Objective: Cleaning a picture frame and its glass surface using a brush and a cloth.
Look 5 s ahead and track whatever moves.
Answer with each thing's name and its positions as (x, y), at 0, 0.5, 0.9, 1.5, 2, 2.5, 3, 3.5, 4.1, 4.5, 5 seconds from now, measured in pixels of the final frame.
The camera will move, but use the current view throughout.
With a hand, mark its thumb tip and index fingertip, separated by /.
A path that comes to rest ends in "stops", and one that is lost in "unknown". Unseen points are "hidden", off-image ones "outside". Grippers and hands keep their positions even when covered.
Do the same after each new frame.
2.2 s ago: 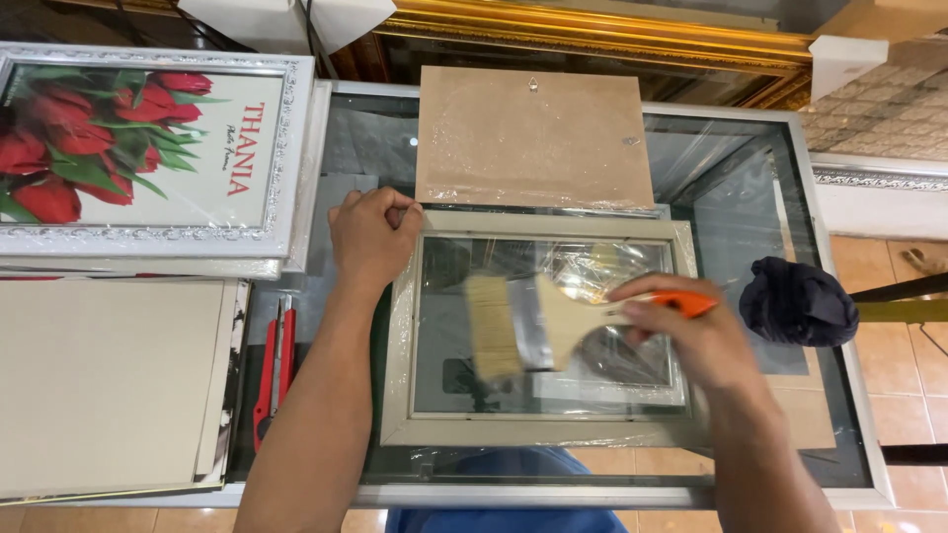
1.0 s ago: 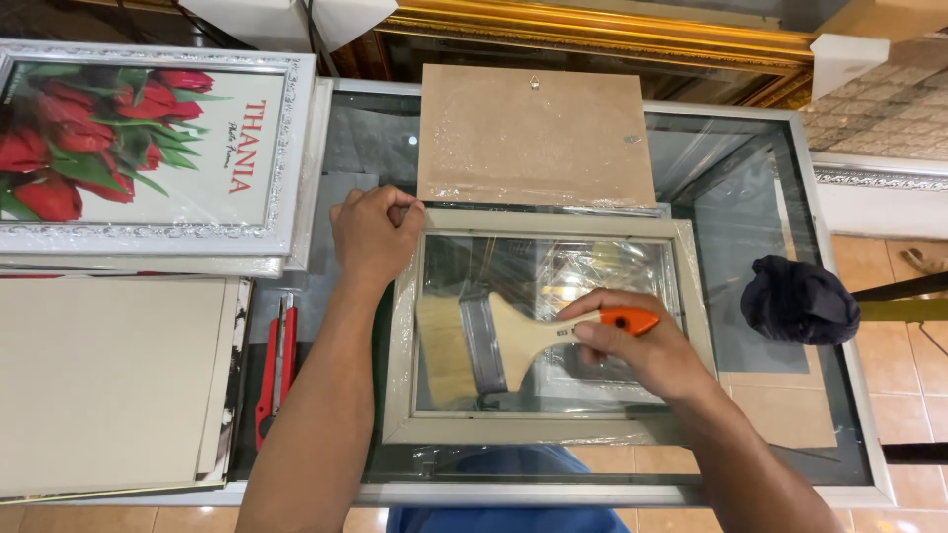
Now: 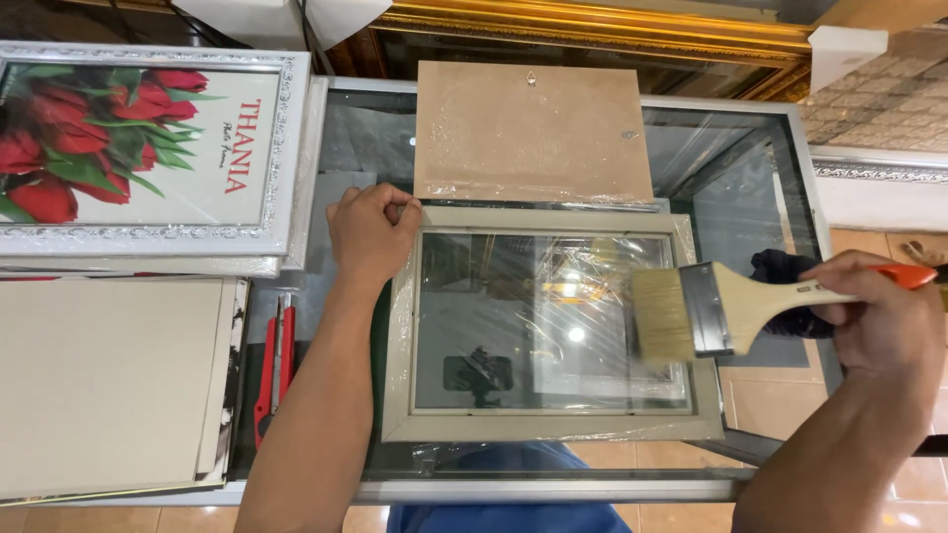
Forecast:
wide paintbrush with orange-tipped wooden handle: (755, 301) (584, 316) (626, 286) (746, 305) (685, 320) (546, 326) (731, 266) (617, 367) (626, 325) (687, 225) (677, 215)
left hand: (413, 207)/(410, 215) (412, 208)/(410, 216) (415, 207)/(411, 216) (414, 209)/(412, 218) (411, 209)/(408, 220) (412, 211)/(410, 211) (557, 297)/(546, 230) (610, 389)/(617, 359) (624, 348)/(631, 305) (668, 241)/(685, 207) (671, 235)/(676, 205)
right hand: (846, 279)/(822, 274) (643, 299)/(630, 296) (691, 274)/(678, 268) (836, 287)/(823, 277) (757, 294)/(738, 292) (601, 313)/(592, 304) (822, 267)/(812, 255) (772, 365)/(669, 302) (736, 222)/(676, 224) (762, 221)/(693, 217) (749, 215)/(687, 227)

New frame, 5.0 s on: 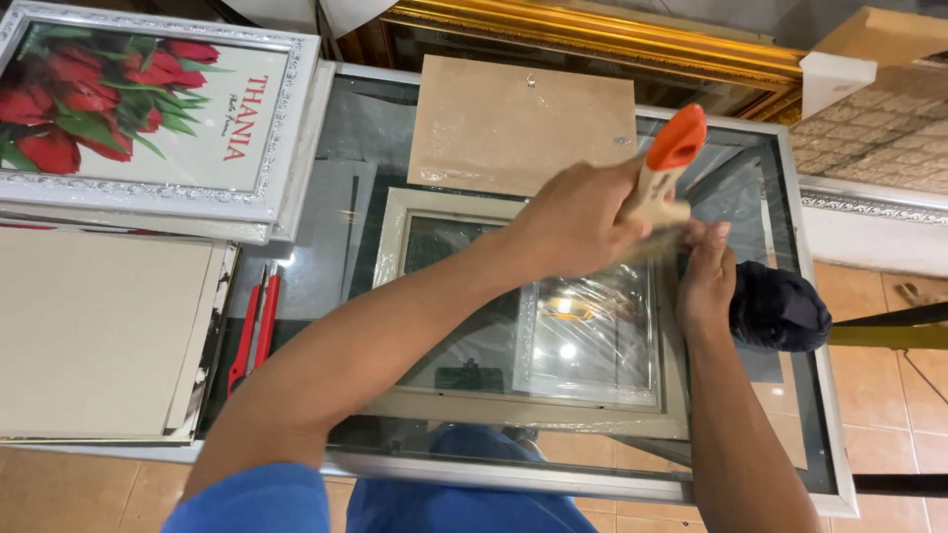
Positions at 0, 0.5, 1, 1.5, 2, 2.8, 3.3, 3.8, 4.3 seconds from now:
wide paintbrush with orange-tipped wooden handle: (652, 207) (561, 155) (543, 182) (528, 234) (489, 292) (413, 111) (415, 131) (484, 222) (536, 228)
left hand: (644, 226)/(652, 198) (554, 172)/(548, 160) (542, 202)/(542, 179) (524, 258)/(523, 233) (481, 317)/(486, 292) (418, 143)/(426, 105) (420, 163)/(411, 142) (485, 246)/(478, 223) (535, 259)/(528, 234)
right hand: (726, 220)/(668, 230) (713, 226)/(661, 213) stops

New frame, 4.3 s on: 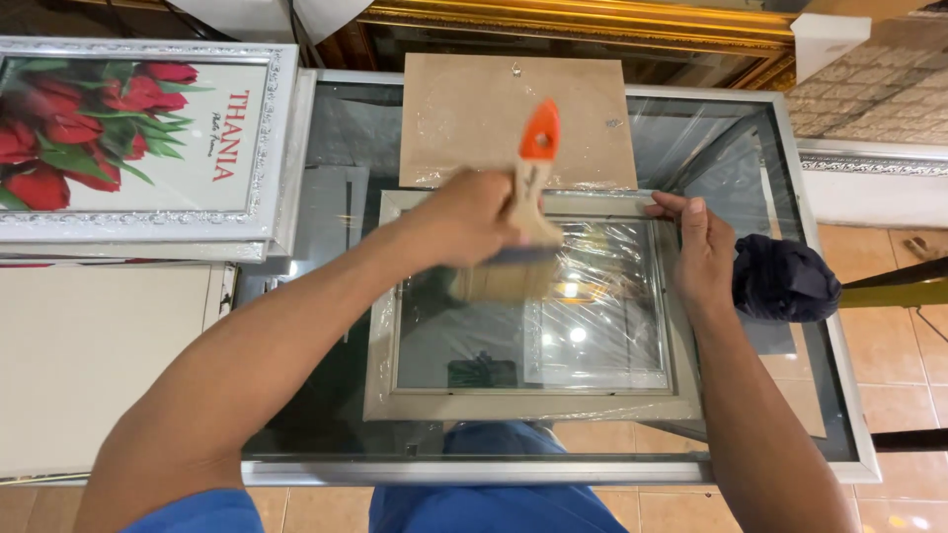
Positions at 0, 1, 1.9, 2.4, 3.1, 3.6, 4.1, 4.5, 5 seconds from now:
wide paintbrush with orange-tipped wooden handle: (523, 219) (599, 277) (616, 291) (654, 299) (651, 250) (653, 209) (622, 267) (615, 268) (613, 266)
left hand: (525, 251)/(515, 226) (590, 304)/(584, 282) (614, 322)/(607, 293) (655, 332)/(651, 298) (654, 278)/(647, 247) (645, 210)/(654, 197) (569, 264)/(592, 240) (402, 190)/(393, 204) (405, 193)/(395, 204)
right hand: (701, 200)/(654, 196) (696, 198)/(653, 197) (698, 202)/(653, 202) (684, 208)/(650, 197) (727, 197)/(665, 185) (687, 217)/(680, 170) (607, 287)/(610, 247) (602, 284)/(601, 253) (599, 280)/(598, 252)

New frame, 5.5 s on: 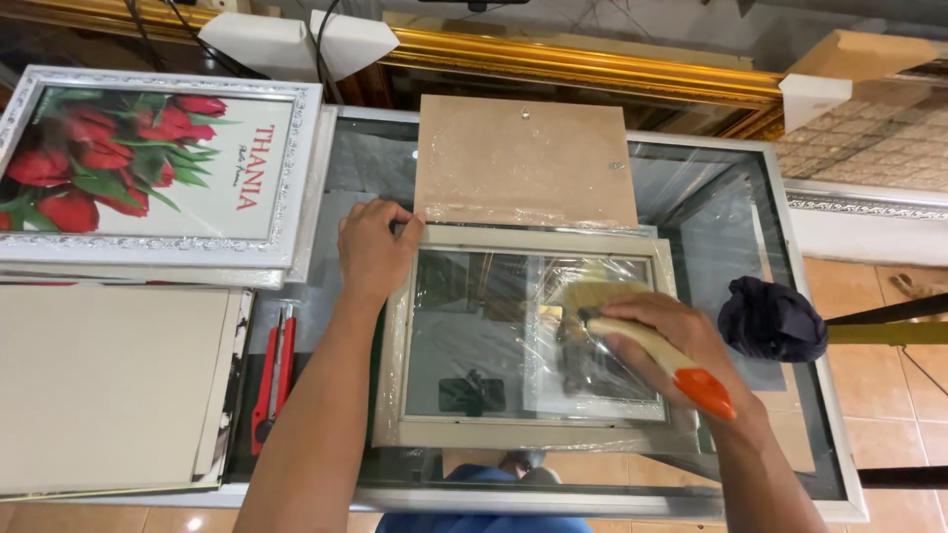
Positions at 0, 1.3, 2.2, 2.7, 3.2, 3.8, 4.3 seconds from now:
wide paintbrush with orange-tipped wooden handle: (622, 329) (699, 301) (685, 265) (585, 267) (417, 293) (527, 324) (719, 383)
right hand: (607, 340)/(602, 318) (688, 283)/(688, 252) (670, 246)/(700, 300) (574, 255)/(572, 235) (390, 297)/(410, 271) (509, 333)/(548, 300) (714, 368)/(709, 357)

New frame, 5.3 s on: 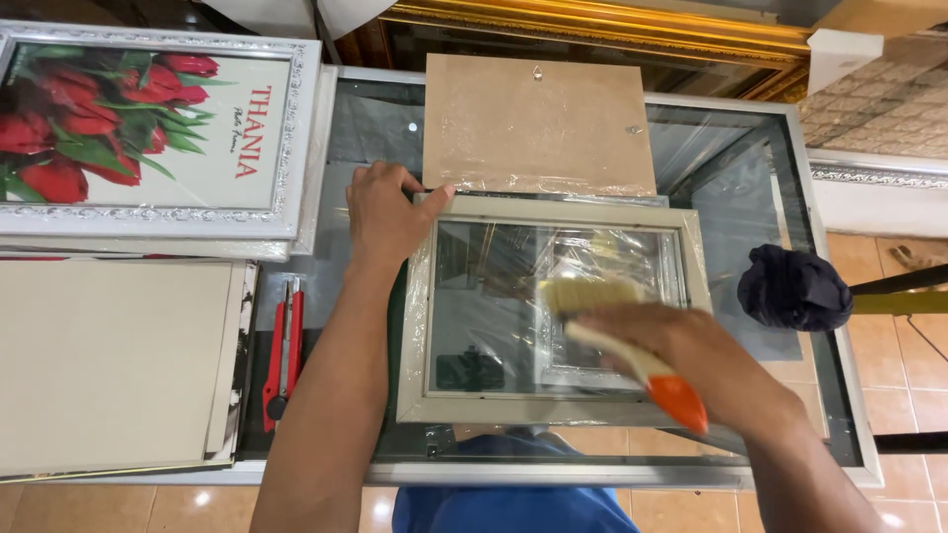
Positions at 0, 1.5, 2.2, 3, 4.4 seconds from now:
wide paintbrush with orange-tipped wooden handle: (610, 339) (465, 340) (511, 299) (650, 190) (467, 266)
left hand: (450, 195)/(416, 198) (421, 174)/(408, 186) (521, 302)/(532, 274) (660, 198)/(667, 176) (473, 280)/(481, 256)
right hand: (607, 364)/(585, 331) (457, 364)/(432, 330) (632, 265)/(648, 235) (714, 205)/(690, 176) (711, 206)/(687, 187)

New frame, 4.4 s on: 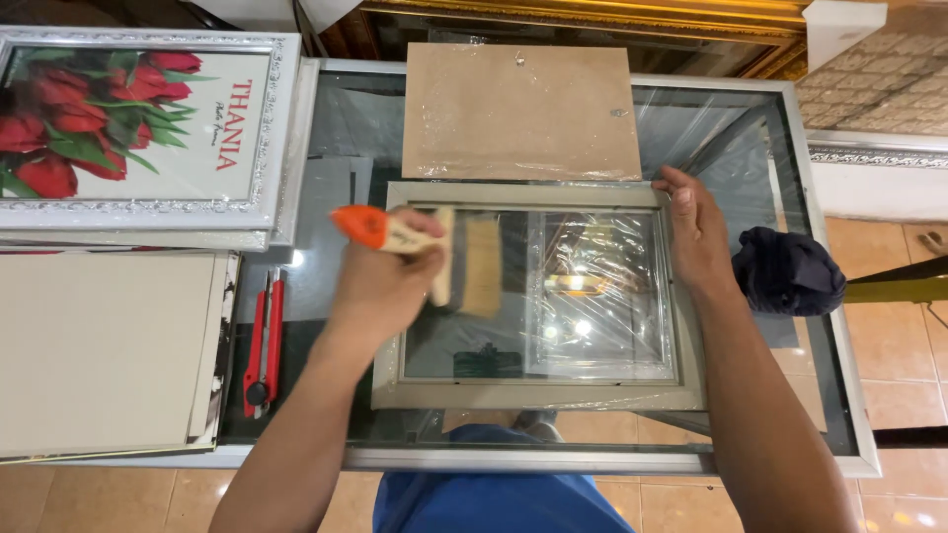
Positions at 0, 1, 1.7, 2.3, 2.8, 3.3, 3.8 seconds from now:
wide paintbrush with orange-tipped wooden handle: (430, 249) (573, 313) (296, 313) (574, 347) (394, 305) (496, 259) (566, 187)
left hand: (435, 263)/(443, 240) (585, 329)/(581, 310) (314, 320)/(308, 300) (583, 358)/(583, 342) (402, 320)/(409, 296) (507, 272)/(509, 251) (574, 198)/(574, 173)

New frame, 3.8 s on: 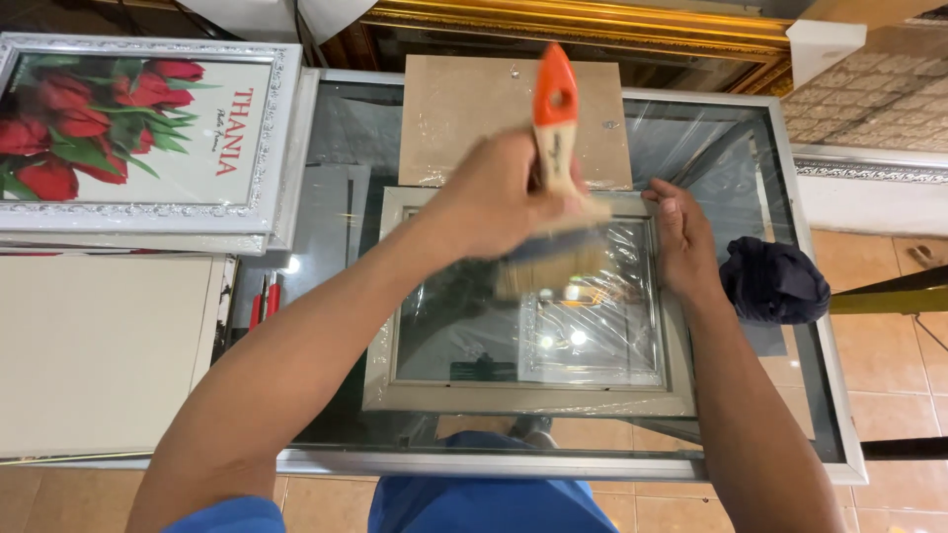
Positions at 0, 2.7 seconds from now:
wide paintbrush with orange-tipped wooden handle: (557, 195) (476, 208)
right hand: (669, 200)/(651, 182) (452, 227)/(467, 215)

